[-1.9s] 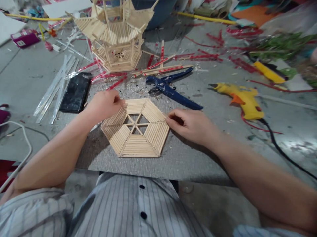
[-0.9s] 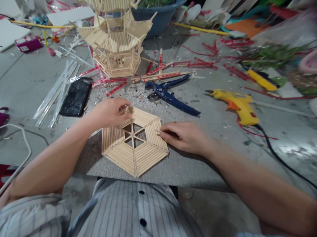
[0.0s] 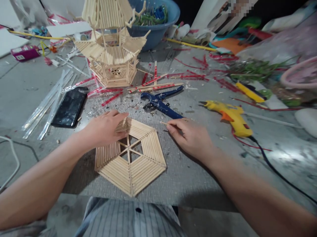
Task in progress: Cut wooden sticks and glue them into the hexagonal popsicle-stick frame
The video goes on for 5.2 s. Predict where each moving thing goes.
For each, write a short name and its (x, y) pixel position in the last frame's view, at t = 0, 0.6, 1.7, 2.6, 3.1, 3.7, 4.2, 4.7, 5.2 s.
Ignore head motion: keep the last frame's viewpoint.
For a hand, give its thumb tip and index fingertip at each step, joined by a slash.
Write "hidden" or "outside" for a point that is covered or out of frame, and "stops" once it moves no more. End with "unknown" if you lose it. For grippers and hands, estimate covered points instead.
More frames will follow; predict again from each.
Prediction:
hexagonal wooden stick frame: (130, 155) (132, 155) (133, 149) (132, 146) stops
thin wooden stick: (167, 123) (166, 127) (164, 128) (150, 132) (151, 129) (153, 127) (148, 137) (144, 147) (144, 147)
left hand: (126, 132)/(127, 116) (125, 135)/(133, 116) (129, 124)/(131, 115) (135, 118)/(131, 122) (134, 134)/(134, 112) (135, 138)/(133, 111) (132, 125)/(131, 117) (138, 151)/(134, 152) (139, 151)/(136, 153)
right hand: (168, 126)/(165, 127) (168, 130)/(161, 128) (172, 131)/(163, 128) (151, 132)/(146, 134) (154, 131)/(149, 128) (156, 129)/(151, 126) (151, 137)/(146, 136) (144, 151)/(142, 152) (144, 153)/(142, 152)

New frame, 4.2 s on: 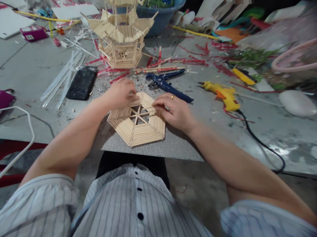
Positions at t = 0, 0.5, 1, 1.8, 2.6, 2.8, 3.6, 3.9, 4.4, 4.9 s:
thin wooden stick: (151, 107) (148, 116) (147, 117) (147, 118) (147, 118) (147, 118) (147, 118) (153, 111) (158, 107) (158, 100)
left hand: (138, 100)/(136, 95) (143, 119)/(139, 122) (143, 120)/(140, 123) (142, 121)/(139, 123) (141, 121)/(138, 123) (142, 121)/(138, 124) (142, 121)/(138, 124) (147, 113)/(148, 115) (150, 108)/(148, 110) (149, 102)/(149, 106)
right hand: (155, 107)/(150, 108) (148, 119)/(146, 121) (148, 120)/(146, 122) (147, 122)/(146, 122) (147, 121)/(146, 122) (146, 122)/(146, 122) (146, 121)/(147, 122) (150, 113)/(150, 114) (153, 108)/(153, 109) (158, 101)/(157, 101)

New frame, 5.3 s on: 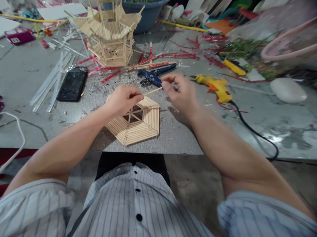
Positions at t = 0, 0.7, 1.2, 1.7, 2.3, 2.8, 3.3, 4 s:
blue ratchet cutter: (155, 77) (160, 70) (176, 48) (196, 47) (199, 43) (210, 43) (156, 76) (147, 87)
thin wooden stick: (153, 92) (140, 71) (141, 72) (143, 71) (143, 73) (149, 79) (134, 65) (143, 75)
left hand: (141, 97)/(141, 102) (134, 82)/(135, 87) (133, 83)/(134, 85) (136, 82)/(135, 87) (137, 84)/(136, 88) (145, 88)/(141, 93) (133, 76)/(131, 83) (134, 88)/(135, 91)
right hand: (162, 84)/(159, 83) (166, 84)/(168, 82) (164, 81)/(170, 88) (169, 80)/(173, 88) (169, 87)/(164, 87) (170, 81)/(161, 84) (154, 96)/(162, 72) (152, 104)/(153, 82)

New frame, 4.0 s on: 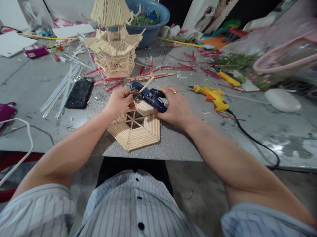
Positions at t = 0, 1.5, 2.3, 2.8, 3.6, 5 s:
thin wooden stick: (145, 86) (146, 87) (147, 88) (149, 90) (147, 88) (130, 92)
left hand: (137, 97)/(138, 100) (137, 97)/(137, 97) (137, 98)/(138, 99) (138, 99)/(137, 101) (138, 102)/(137, 101) (130, 95)/(129, 97)
right hand: (154, 111)/(155, 92) (155, 112)/(153, 98) (156, 112)/(153, 98) (159, 111)/(154, 97) (157, 111)/(155, 101) (147, 104)/(153, 103)

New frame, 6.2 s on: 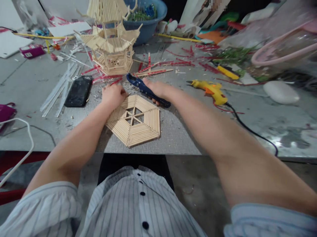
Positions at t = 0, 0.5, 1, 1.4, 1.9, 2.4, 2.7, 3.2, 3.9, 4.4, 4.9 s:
blue ratchet cutter: (146, 90) (146, 89) (164, 61) (151, 87) (150, 86) (148, 89) (148, 89) (166, 70) (174, 66) (155, 82) (147, 88)
thin wooden stick: hidden hidden hidden (135, 85) (138, 85) (139, 86) (138, 87) (130, 80) (132, 81) (133, 82) (135, 89)
left hand: (127, 95)/(125, 95) (127, 94)/(123, 94) (122, 87)/(124, 84) (131, 88)/(135, 89) (136, 89)/(137, 91) (135, 91)/(133, 92) (135, 92)/(133, 93) (126, 84)/(128, 87) (129, 85)/(127, 88) (133, 86)/(131, 88) (135, 91)/(130, 94)
right hand: (140, 78)/(148, 97) (143, 78)/(148, 97) (156, 85)/(154, 83) (156, 100)/(154, 83) (156, 100)/(155, 82) (154, 102)/(153, 85) (154, 103)/(153, 87) (172, 67)/(167, 63) (179, 65)/(178, 51) (157, 95)/(158, 76) (153, 100)/(151, 84)

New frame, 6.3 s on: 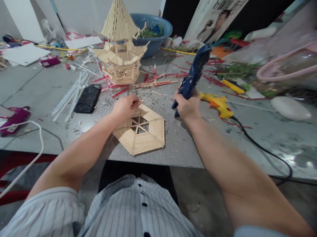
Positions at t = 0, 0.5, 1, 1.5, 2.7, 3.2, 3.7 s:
blue ratchet cutter: (193, 78) (172, 89) (153, 112) (152, 112) (163, 98) (156, 102) (164, 90)
left hand: (138, 103)/(137, 104) (137, 102)/(135, 104) (142, 110)/(142, 112) (143, 111)/(143, 111) (133, 117)/(138, 108) (145, 109)/(145, 104) (146, 103)/(145, 106)
right hand: (173, 93)/(173, 93) (166, 101)/(169, 91) (155, 116)/(149, 107) (154, 117)/(148, 107) (158, 105)/(158, 100) (154, 111)/(151, 103) (155, 105)/(157, 96)

